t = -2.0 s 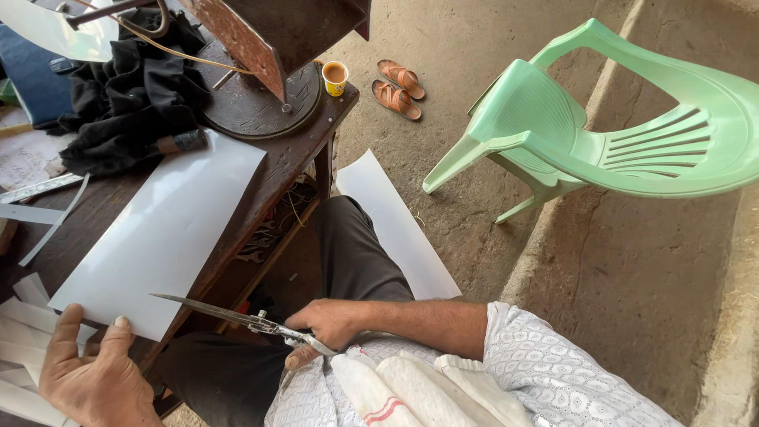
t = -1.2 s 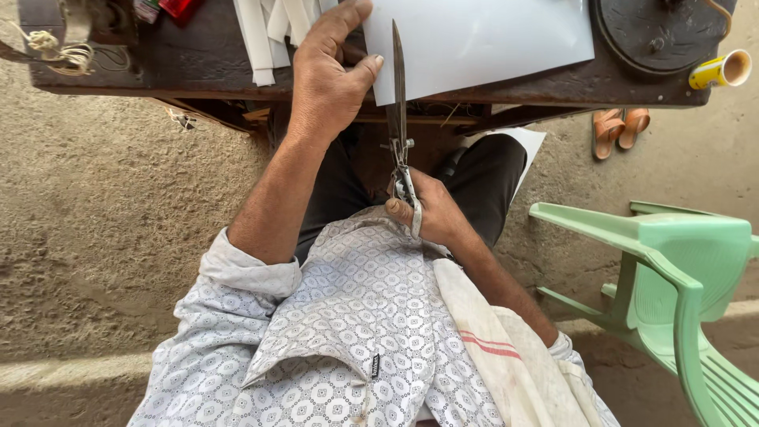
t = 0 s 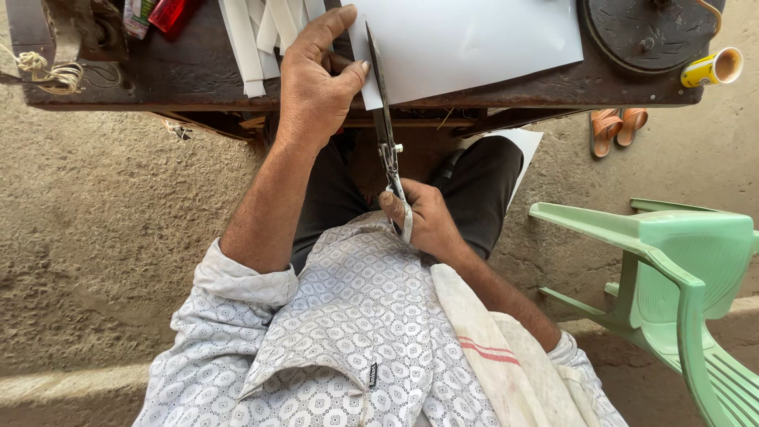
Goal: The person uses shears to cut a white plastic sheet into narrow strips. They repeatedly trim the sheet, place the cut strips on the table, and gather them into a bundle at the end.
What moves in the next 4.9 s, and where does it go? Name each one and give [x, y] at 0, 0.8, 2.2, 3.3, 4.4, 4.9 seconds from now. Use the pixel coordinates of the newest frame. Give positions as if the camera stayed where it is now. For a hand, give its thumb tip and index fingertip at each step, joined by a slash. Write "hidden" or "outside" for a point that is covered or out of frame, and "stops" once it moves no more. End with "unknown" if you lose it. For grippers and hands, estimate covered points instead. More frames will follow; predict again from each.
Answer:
large metal shears: [388, 147] [384, 115] [435, 186] [411, 162] [398, 142] [396, 144]
left hand: [366, 67]/[353, 15] [368, 66]/[355, 12] [373, 67]/[364, 16] [379, 44]/[371, 3] [380, 54]/[367, 3] [382, 55]/[369, 2]
right hand: [381, 196]/[389, 211] [379, 153]/[384, 180] [443, 231]/[434, 232] [405, 204]/[406, 215] [388, 197]/[394, 201] [391, 191]/[394, 209]

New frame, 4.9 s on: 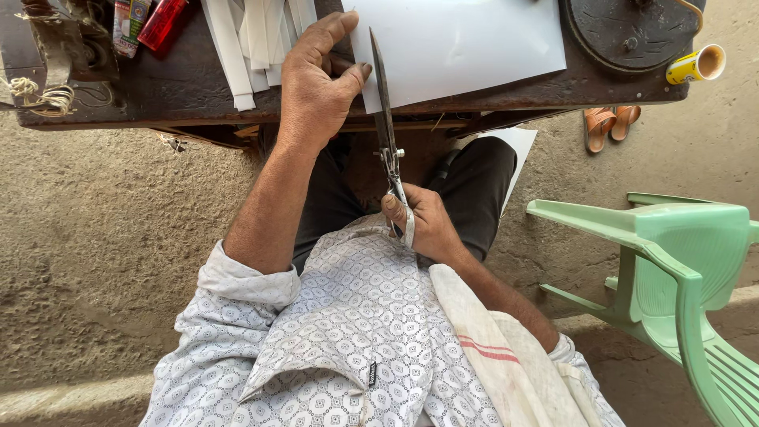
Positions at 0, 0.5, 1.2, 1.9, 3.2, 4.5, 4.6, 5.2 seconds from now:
large metal shears: [390, 153] [387, 126] [384, 104] [442, 202] [422, 179] [402, 153] [402, 154] [402, 146]
narrow white plastic strip: hidden hidden [359, 44] [321, 32] [329, 18] stops
left hand: [372, 65]/[358, 13] [368, 68]/[355, 15] [369, 66]/[355, 18] [326, 37]/outside [380, 67]/[368, 16] [382, 74]/[367, 24] stops
right hand: [386, 200]/[390, 217] [382, 174]/[387, 198] [377, 145]/[380, 174] [456, 252]/[451, 254] [420, 231]/[417, 230] [395, 208]/[401, 210] [397, 206]/[401, 213] [397, 192]/[400, 212]

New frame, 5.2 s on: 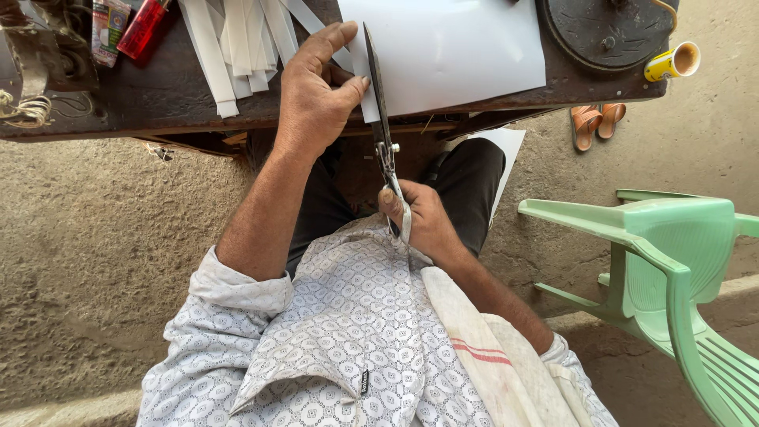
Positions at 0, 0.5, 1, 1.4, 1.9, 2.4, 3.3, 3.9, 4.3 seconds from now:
large metal shears: [387, 148] [383, 125] [382, 109] [402, 158] [439, 205] [425, 178] [426, 178] [403, 159] [404, 155]
narrow white plastic strip: hidden hidden [358, 55] [334, 42] [282, 35] stops
left hand: [365, 80]/[351, 27] [365, 80]/[352, 25] [366, 80]/[354, 28] [341, 67]/[326, 17] [348, 82]/[339, 44] [374, 92]/[366, 62] [379, 72]/[372, 27] [384, 84]/[373, 35] [384, 86]/[373, 36]
right hand: [382, 194]/[387, 215] [378, 172]/[386, 198] [375, 148]/[378, 175] [404, 218]/[410, 220] [430, 249]/[439, 250] [421, 225]/[424, 232] [430, 220]/[419, 221] [395, 210]/[399, 208] [396, 204]/[396, 206]

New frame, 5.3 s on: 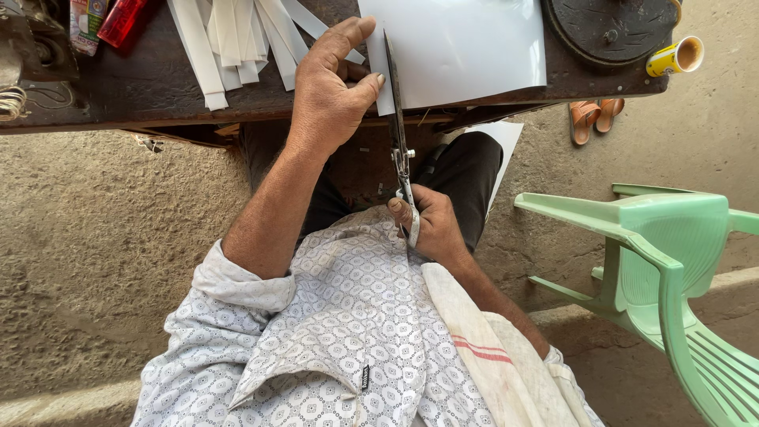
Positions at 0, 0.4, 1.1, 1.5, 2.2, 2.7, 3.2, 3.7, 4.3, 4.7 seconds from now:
large metal shears: [401, 154] [396, 115] [399, 95] [397, 94] [503, 116] [485, 89] [428, 120] [387, 147] [377, 151] [378, 149]
narrow white plastic strip: hidden hidden [375, 50] [372, 39] [402, 161] [400, 87] [339, 26] outside outside outside
left hand: [380, 79]/[370, 27] [379, 79]/[371, 22] [380, 81]/[375, 26] [378, 74]/[362, 4] [376, 157]/[402, 125] [395, 116]/[339, 33] [348, 81]/[349, 48] [327, 50]/outside [326, 42]/outside [323, 42]/outside
right hand: [392, 205]/[396, 217] [389, 160]/[393, 183] [393, 140]/[394, 167] [393, 139]/[390, 160] [438, 175]/[449, 147] [411, 150]/[425, 137] [387, 188]/[394, 174] [393, 215]/[382, 198] [386, 222]/[377, 202] [386, 218]/[374, 202]

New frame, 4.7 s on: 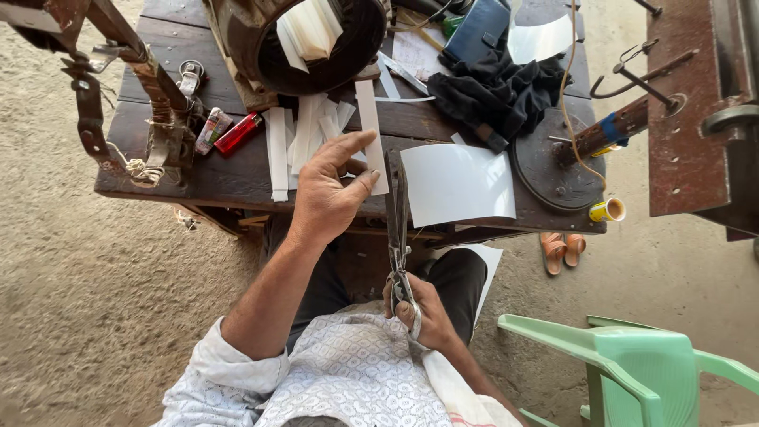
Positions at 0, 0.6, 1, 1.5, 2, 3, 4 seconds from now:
large metal shears: [398, 253] [388, 245] [390, 245] [395, 247] [397, 249] [408, 242] [450, 302]
narrow white plastic strip: [371, 136] [358, 122] [368, 130] [375, 136] [377, 140] [390, 163] [333, 152]
left hand: [376, 176]/[374, 138] [359, 163]/[357, 124] [370, 170]/[368, 129] [377, 175]/[373, 135] [380, 178]/[376, 138] [390, 203]/[390, 162] [399, 216]/[400, 181]
right hand: [402, 308]/[388, 297] [387, 303]/[381, 291] [388, 302]/[384, 294] [391, 306]/[387, 298] [386, 298]/[390, 302] [398, 290]/[396, 297] [435, 340]/[439, 339]

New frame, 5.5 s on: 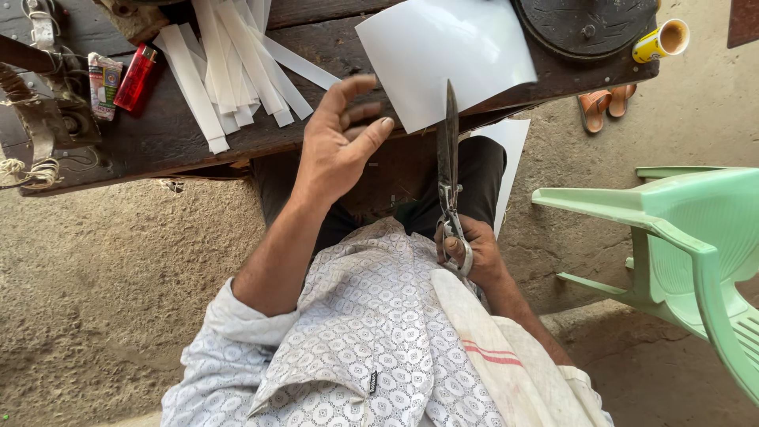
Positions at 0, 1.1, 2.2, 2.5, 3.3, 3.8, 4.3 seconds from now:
large metal shears: [448, 191] [408, 166] [405, 164] [404, 166] [397, 138] [396, 118] [416, 151]
left hand: [386, 126]/[370, 85] [384, 104]/[369, 60] [384, 103]/[368, 58] [382, 106]/[369, 59] [383, 107]/[370, 59] [382, 105]/[370, 60] [369, 97]/[351, 51]
right hand: [449, 243]/[438, 240] [405, 219]/[408, 215] [401, 214]/[408, 221] [397, 213]/[407, 226] [390, 184]/[397, 202] [388, 161]/[398, 185] [418, 209]/[413, 209]

